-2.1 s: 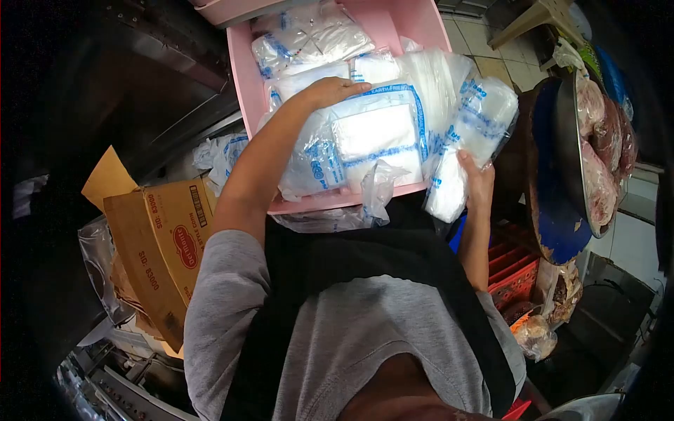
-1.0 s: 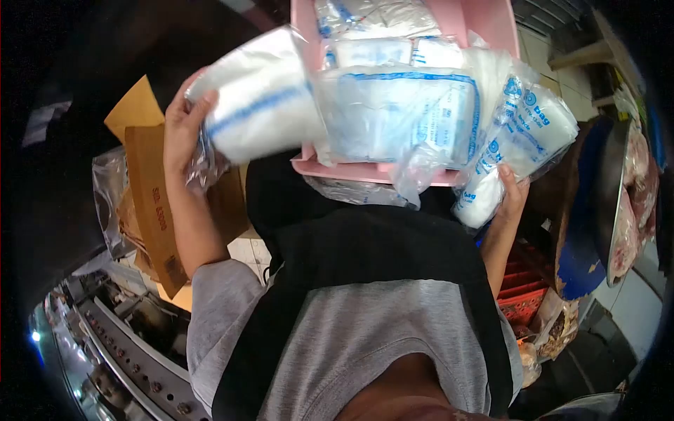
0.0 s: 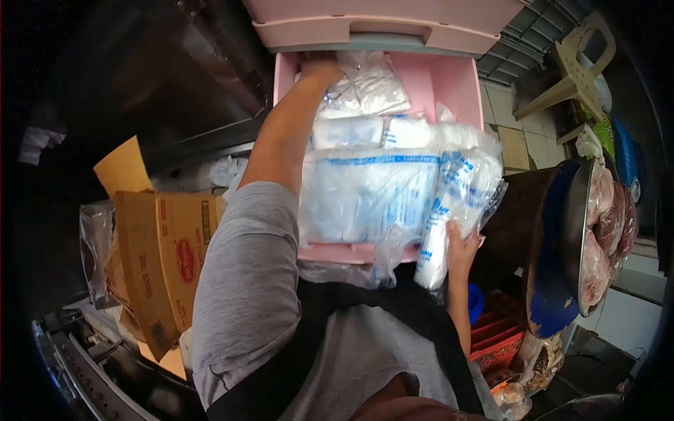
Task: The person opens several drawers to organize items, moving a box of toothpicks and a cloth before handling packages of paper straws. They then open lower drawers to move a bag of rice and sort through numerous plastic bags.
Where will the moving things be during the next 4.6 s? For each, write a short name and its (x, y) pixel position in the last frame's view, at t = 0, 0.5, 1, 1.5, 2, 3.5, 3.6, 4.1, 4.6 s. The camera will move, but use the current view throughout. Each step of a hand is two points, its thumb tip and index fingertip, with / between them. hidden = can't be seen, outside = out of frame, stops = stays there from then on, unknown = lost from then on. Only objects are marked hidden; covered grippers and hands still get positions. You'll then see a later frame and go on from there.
long blue-printed pack of plastic bags: (455, 210) (457, 210) (454, 210) (454, 207) (455, 209) (404, 221) (398, 222) (405, 209) (460, 150)
bunch of clear-wrapped bag packs: (363, 88) (365, 90) (365, 91) (279, 104) (256, 163) hidden hidden hidden hidden
large flat blue-bordered bag pack: (369, 196) (369, 196) (369, 196) (369, 196) (369, 196) (339, 194) (332, 194) (330, 199) (339, 104)
clear loose plastic bag: (366, 268) (366, 268) (366, 268) (366, 268) (366, 268) (366, 268) (366, 268) (336, 262) (366, 211)
left hand: (339, 70)/(331, 51) (355, 88)/(345, 66) (357, 96)/(350, 83) (251, 171)/(222, 147) (249, 194)/(240, 188) (343, 178)/(320, 150) (342, 183)/(319, 151) (334, 191)/(325, 158) (344, 151)/(368, 127)
right hand: (451, 222)/(464, 211) (449, 222)/(463, 212) (448, 221)/(461, 208) (449, 220)/(465, 207) (450, 220)/(460, 210) (412, 238)/(412, 226) (404, 244)/(410, 233) (404, 221)/(400, 206) (465, 147)/(454, 135)

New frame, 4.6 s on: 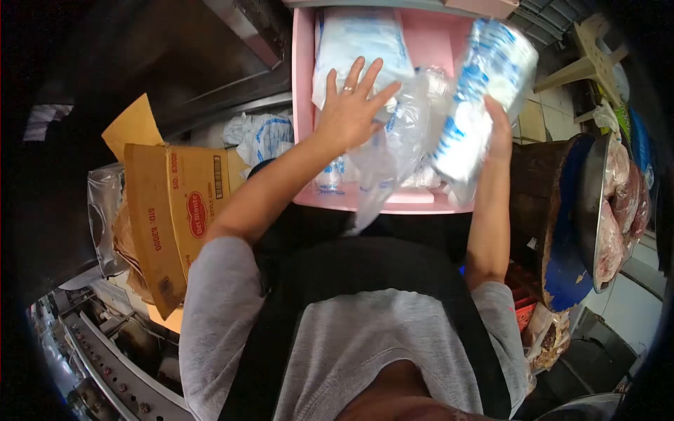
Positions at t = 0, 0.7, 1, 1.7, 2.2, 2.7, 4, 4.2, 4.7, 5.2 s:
long blue-printed pack of plastic bags: (482, 103) (475, 159) (470, 154) (472, 177) (442, 172) (444, 189) (441, 172) (427, 174) (464, 174) (409, 120)
large flat blue-bordered bag pack: (360, 53) (362, 76) (362, 76) (377, 70) (380, 81) (363, 75) (363, 64) stops
clear loose plastic bag: (390, 153) (403, 184) (381, 188) (346, 197) (346, 197) (346, 197) (349, 111) (304, 122) (332, 102) (347, 65)
left hand: (365, 99)/(390, 74) (393, 217)/(395, 194) (410, 174)/(405, 165) (342, 81)/(353, 79) (334, 82)/(349, 72) (347, 117)/(362, 108) (318, 29)/(319, 27) (321, 53)/(319, 46) (381, 61)/(384, 52) (313, 15)/(310, 10)
right hand: (487, 101)/(475, 90) (479, 168)/(478, 141) (479, 164)/(480, 132) (478, 191)/(479, 163) (455, 167)/(466, 133) (381, 118)/(375, 107) (438, 154)/(467, 126) (421, 177)/(441, 143) (479, 210)/(482, 171) (418, 110)/(421, 97)

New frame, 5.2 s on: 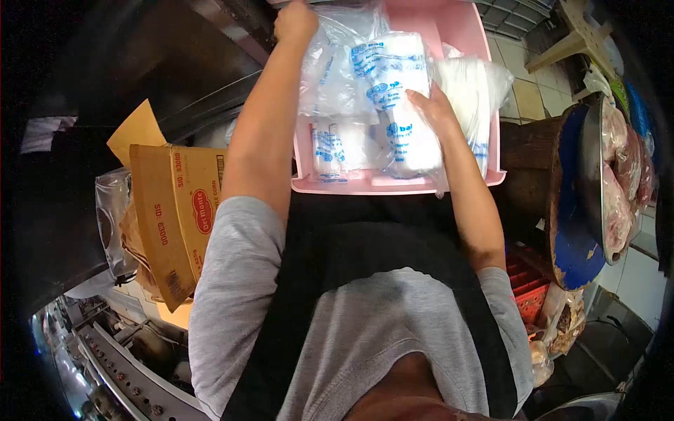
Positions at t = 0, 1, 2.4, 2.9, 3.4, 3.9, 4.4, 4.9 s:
long blue-printed pack of plastic bags: (400, 103) (424, 149) (387, 164) stops
clear loose plastic bag: (337, 58) (348, 42) (310, 33) (310, 33) (310, 33) (310, 33) (310, 33) (323, 26)
thick white bag stack with blue band: (471, 100) (471, 100) (437, 104) (425, 88) (414, 96) (408, 107) (423, 103) (441, 121)
left hand: (300, 13)/(297, 9) (352, 60)/(353, 51) (424, 111)/(420, 103) (415, 96)/(417, 90) (382, 92)/(396, 91) (384, 72)/(407, 75) (364, 97)/(365, 83) (303, 46)/(306, 28)
right hand: (407, 92)/(410, 80) (435, 147)/(431, 129) (471, 121)/(483, 112) (437, 76)/(452, 66) (440, 91)/(457, 67) (448, 112)/(435, 93) (458, 127)/(455, 96) (475, 141)/(466, 112)

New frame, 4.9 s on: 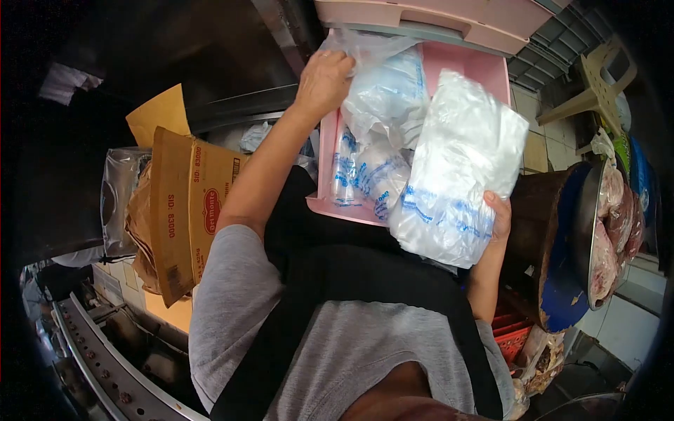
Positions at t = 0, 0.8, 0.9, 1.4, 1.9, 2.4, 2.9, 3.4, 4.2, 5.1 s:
clear loose plastic bag: (363, 55) (366, 84) (360, 83) (347, 139) (361, 129) (395, 117) (413, 94) (397, 75) (327, 47) (366, 101)
left hand: (349, 72)/(356, 56) (369, 104)/(391, 80) (347, 102)/(382, 80) (321, 157)/(333, 149) (345, 185)/(360, 168) (325, 125)/(340, 119) (317, 105)/(330, 98) (350, 67)/(357, 54) (382, 49)/(389, 39) (428, 155)/(418, 158)
right hand: (488, 192)/(482, 163) (484, 373)/(469, 369) (470, 273)/(462, 257) (385, 66)/(391, 53) (386, 92)/(386, 88) (455, 93)/(455, 99) (493, 95)/(491, 99) (479, 93)/(480, 95) (492, 130)/(495, 126) (465, 171)/(469, 166)

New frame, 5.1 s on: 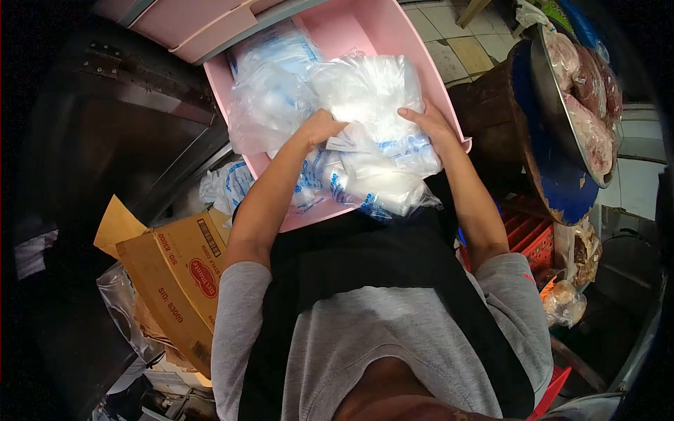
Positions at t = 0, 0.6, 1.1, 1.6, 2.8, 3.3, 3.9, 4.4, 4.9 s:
clear loose plastic bag: (269, 107) (274, 91) (244, 102) (239, 88) (294, 71) (268, 76) (249, 95) (262, 90) (263, 91)
thick white bag stack with blue band: (377, 111) (394, 107) (331, 97) (317, 109) (309, 100) (283, 100) (281, 112) (292, 98) (286, 105)
left hand: (354, 121)/(348, 128) (295, 56)/(300, 41) (272, 57)/(278, 63) (308, 60)/(301, 50) (262, 116)/(264, 112) (263, 107)/(255, 91) (323, 109)/(330, 96) (298, 109)/(298, 99) (316, 81)/(315, 66)
right hand: (399, 115)/(403, 106) (424, 105)/(406, 82) (368, 93)/(365, 60) (353, 91)/(331, 54) (345, 70)/(346, 58) (321, 95)/(318, 52) (334, 127)/(319, 118) (318, 123)/(300, 113) (353, 110)/(355, 92)

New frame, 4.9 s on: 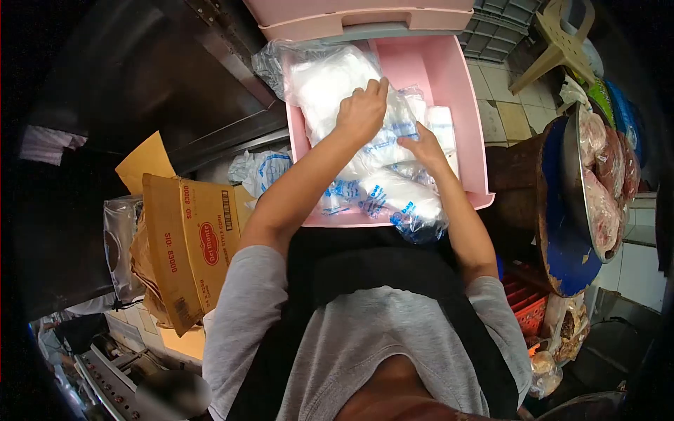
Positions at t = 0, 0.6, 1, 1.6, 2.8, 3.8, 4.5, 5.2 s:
long blue-printed pack of plastic bags: (398, 200) (398, 200) (398, 200) (398, 200) (391, 153) (396, 153) (353, 137) (341, 105)
clear loose plastic bag: (332, 95) (349, 98) (371, 93) (345, 82) (327, 86) (327, 81) (349, 76) (350, 81)
thick white bag stack with blue band: (350, 114) (352, 107) (373, 98) (348, 86) (328, 96) (328, 96) hidden hidden
left hand: (379, 103)/(383, 89) (408, 131)/(422, 122) (379, 124)/(381, 116) (358, 100)/(352, 91) (395, 160)/(407, 146) (339, 93)/(340, 88) (322, 58)/(326, 48) (309, 71)/(312, 71)
right hand: (401, 139)/(407, 125) (410, 120)/(398, 115) (392, 126)/(381, 120) (368, 93)/(362, 98) (419, 203)/(438, 152) (420, 188)/(413, 164) (363, 126)/(356, 115) (317, 96)/(332, 76)

